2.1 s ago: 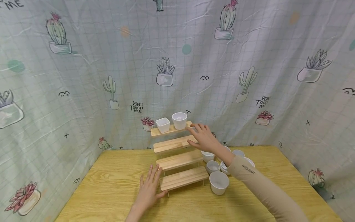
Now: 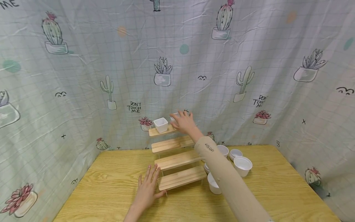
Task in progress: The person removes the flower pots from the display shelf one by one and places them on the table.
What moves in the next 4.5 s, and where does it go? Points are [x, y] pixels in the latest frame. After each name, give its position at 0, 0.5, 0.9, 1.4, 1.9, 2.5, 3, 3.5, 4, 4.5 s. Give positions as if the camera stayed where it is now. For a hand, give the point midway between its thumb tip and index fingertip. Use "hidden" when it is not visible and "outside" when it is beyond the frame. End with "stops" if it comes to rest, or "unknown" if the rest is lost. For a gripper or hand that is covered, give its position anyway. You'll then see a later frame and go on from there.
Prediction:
round white flower pot: [176, 121] [178, 121] [180, 124] [184, 129] [188, 137] [201, 153] [213, 165] [224, 169] [232, 173] [238, 176]
right hand: [169, 119] [171, 120] [172, 123] [176, 129] [180, 139] [193, 155] [203, 167] [215, 170] [224, 174] [230, 176]

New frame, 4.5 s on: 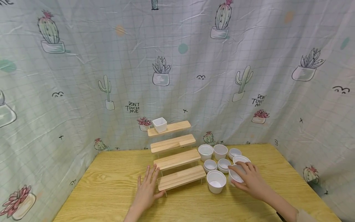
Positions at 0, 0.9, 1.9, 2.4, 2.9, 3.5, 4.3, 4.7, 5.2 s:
right hand: [229, 176] [227, 180] [225, 177] [214, 164] [201, 155] [184, 143] [161, 127] [154, 124] [154, 123]

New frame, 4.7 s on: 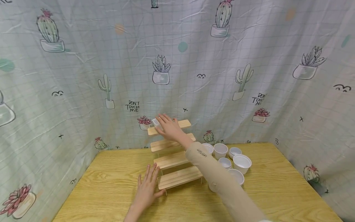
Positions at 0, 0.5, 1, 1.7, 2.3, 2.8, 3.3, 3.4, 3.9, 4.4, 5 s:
square white flower pot: [158, 124] [158, 124] [158, 124] [162, 126] [168, 131] [173, 136] [181, 144] [183, 146] [199, 155] [213, 161] [235, 165]
right hand: [154, 123] [154, 122] [153, 123] [157, 125] [162, 130] [167, 136] [175, 145] [177, 146] [193, 155] [206, 161] [228, 164]

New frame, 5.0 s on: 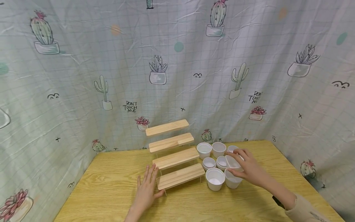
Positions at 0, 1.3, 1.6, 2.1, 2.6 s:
square white flower pot: [233, 163] [252, 175] [251, 177] stops
right hand: [226, 162] [247, 175] [246, 176] stops

